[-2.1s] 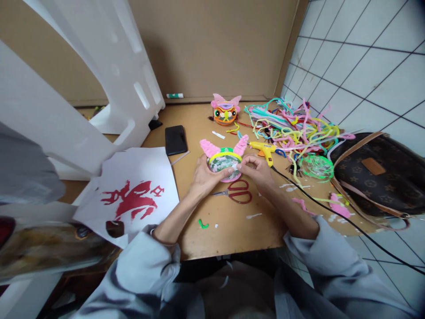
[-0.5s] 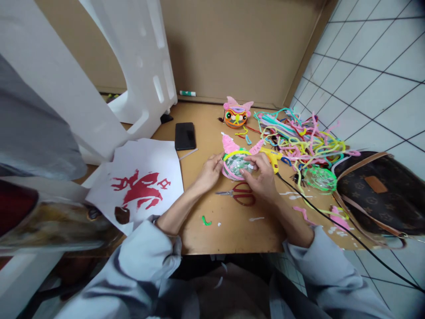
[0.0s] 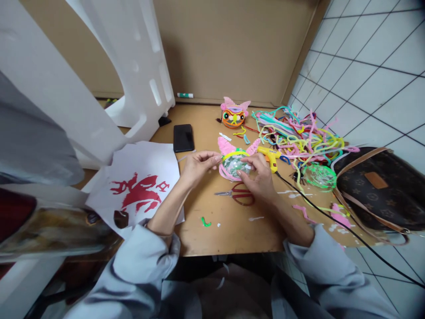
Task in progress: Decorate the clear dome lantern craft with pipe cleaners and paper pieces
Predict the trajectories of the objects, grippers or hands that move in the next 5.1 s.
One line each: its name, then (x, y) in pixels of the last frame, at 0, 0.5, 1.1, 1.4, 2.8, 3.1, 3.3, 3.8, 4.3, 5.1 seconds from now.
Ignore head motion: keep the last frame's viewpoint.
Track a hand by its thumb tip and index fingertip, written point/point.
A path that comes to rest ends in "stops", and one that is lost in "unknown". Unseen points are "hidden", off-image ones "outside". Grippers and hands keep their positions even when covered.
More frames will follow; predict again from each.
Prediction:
left hand: (224, 156)/(221, 160) (241, 170)/(222, 151) (243, 170)/(233, 161) (237, 167)/(228, 160) (238, 169)/(224, 156) stops
right hand: (238, 171)/(240, 163) (238, 174)/(241, 155) (235, 177)/(235, 155) (259, 160)/(261, 149) (242, 165)/(246, 168) stops

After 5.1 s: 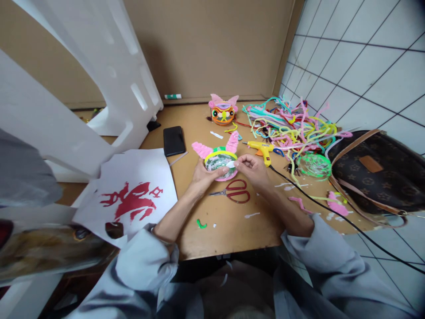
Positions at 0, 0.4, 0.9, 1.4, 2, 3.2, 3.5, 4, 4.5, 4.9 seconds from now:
right hand: (231, 163)/(237, 166) (231, 163)/(238, 165) (231, 163)/(238, 166) (231, 163)/(238, 166) (232, 164)/(237, 166) (236, 163)/(227, 167) (236, 163)/(228, 166) (236, 164)/(227, 166) (235, 165)/(227, 166) (259, 147)/(265, 146)

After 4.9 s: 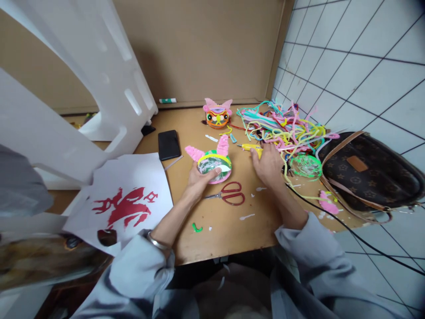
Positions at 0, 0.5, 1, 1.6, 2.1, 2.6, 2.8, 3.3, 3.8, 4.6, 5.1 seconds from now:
clear dome lantern with pink ears: (214, 166) (214, 166) (204, 157) (210, 163) (213, 166) (214, 167) (214, 167) (213, 166) (213, 165) (209, 161) (208, 160)
yellow hot glue gun: (256, 149) (256, 149) (259, 137) (243, 150) (235, 153) (233, 155) (233, 156) (234, 155) (235, 155) (247, 143) (243, 148)
small white paper piece: (225, 168) (225, 169) (195, 154) (197, 161) (200, 162) (200, 163) (200, 162) (199, 162) (198, 161) (197, 158) (208, 160)
left hand: (221, 169)/(208, 161) (221, 170)/(208, 161) (195, 155)/(198, 151) (199, 160)/(209, 154) (204, 161)/(210, 155) (204, 161)/(210, 156) (205, 162)/(210, 157) (204, 160)/(209, 156) (202, 160)/(206, 154) (199, 158)/(205, 154) (204, 161)/(204, 154)
right hand: (252, 150)/(258, 148) (257, 154)/(262, 157) (255, 143)/(262, 144) (240, 157)/(248, 152) (236, 162)/(241, 150) (238, 164)/(239, 151) (241, 164)/(239, 152) (242, 163)/(240, 152) (244, 164)/(241, 153) (253, 148)/(249, 156) (249, 158)/(247, 151)

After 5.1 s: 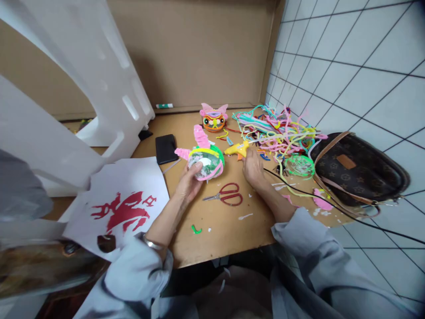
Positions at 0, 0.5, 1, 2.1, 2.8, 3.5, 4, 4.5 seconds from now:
clear dome lantern with pink ears: (206, 162) (213, 167) stops
yellow hot glue gun: (239, 150) (245, 150) (250, 154) stops
small white paper piece: (206, 161) (215, 166) (222, 171) (224, 171) stops
left hand: (203, 163)/(202, 156) (212, 168)/(210, 162) (219, 171)/(208, 162) (222, 172)/(209, 164) (221, 172)/(208, 163) (226, 177)/(211, 163) (224, 174)/(210, 163) (224, 174)/(210, 162)
right hand: (245, 159)/(243, 153) (252, 152)/(252, 148) (224, 169)/(233, 152) (222, 171)/(230, 157) (221, 170)/(229, 154) (221, 170)/(229, 154) (223, 167)/(232, 144) (222, 168)/(233, 144)

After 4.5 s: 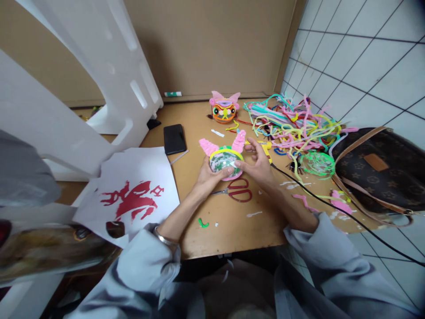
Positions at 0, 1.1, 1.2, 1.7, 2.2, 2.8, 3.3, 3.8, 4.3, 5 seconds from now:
clear dome lantern with pink ears: (226, 162) (225, 160) (225, 161) (225, 160) (223, 159) (222, 156) (221, 152) (221, 151) (219, 144) (219, 144)
small white paper piece: (235, 163) (235, 157) (234, 157) (233, 156) (230, 154) (228, 147) (225, 140) (225, 138) hidden hidden
small white paper piece: hidden hidden hidden hidden (204, 156) (203, 153) (203, 153) (209, 152) (222, 160) (228, 165)
left hand: (234, 168)/(220, 155) (211, 151)/(213, 156) (209, 153)/(211, 156) (206, 170)/(205, 171) (210, 157)/(204, 162) (206, 155)/(202, 160) (204, 156)/(203, 160) (211, 154)/(208, 158) (222, 163)/(221, 167) (228, 166)/(225, 170)
right hand: (233, 162)/(245, 137) (235, 160)/(241, 145) (234, 160)/(240, 145) (233, 160)/(239, 145) (234, 160)/(238, 146) (233, 160)/(234, 148) (231, 161)/(231, 146) (236, 158)/(235, 144) (237, 159)/(230, 152) (232, 163)/(232, 172)

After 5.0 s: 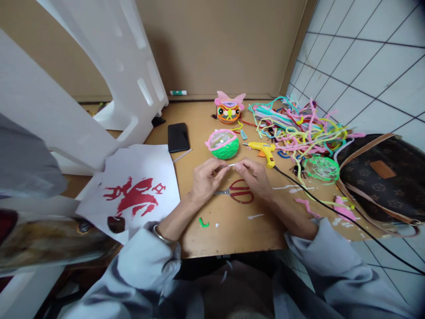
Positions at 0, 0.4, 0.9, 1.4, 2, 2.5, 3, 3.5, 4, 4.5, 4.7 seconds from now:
left hand: (231, 167)/(227, 171) (230, 168)/(228, 171) (231, 169)/(228, 170) (231, 163)/(227, 167) (237, 169)/(228, 166) (239, 172)/(229, 163) (240, 174)/(231, 166) (240, 174)/(231, 171) (237, 170)/(233, 173) (235, 166)/(229, 171) (233, 165)/(228, 170)
right hand: (235, 164)/(234, 173) (233, 167)/(233, 171) (237, 165)/(234, 170) (239, 164)/(234, 167) (235, 167)/(234, 172) (236, 168)/(237, 174) (236, 167)/(238, 175) (236, 169)/(237, 177) (236, 166)/(237, 175) (263, 146)/(266, 149) (260, 149)/(274, 151)

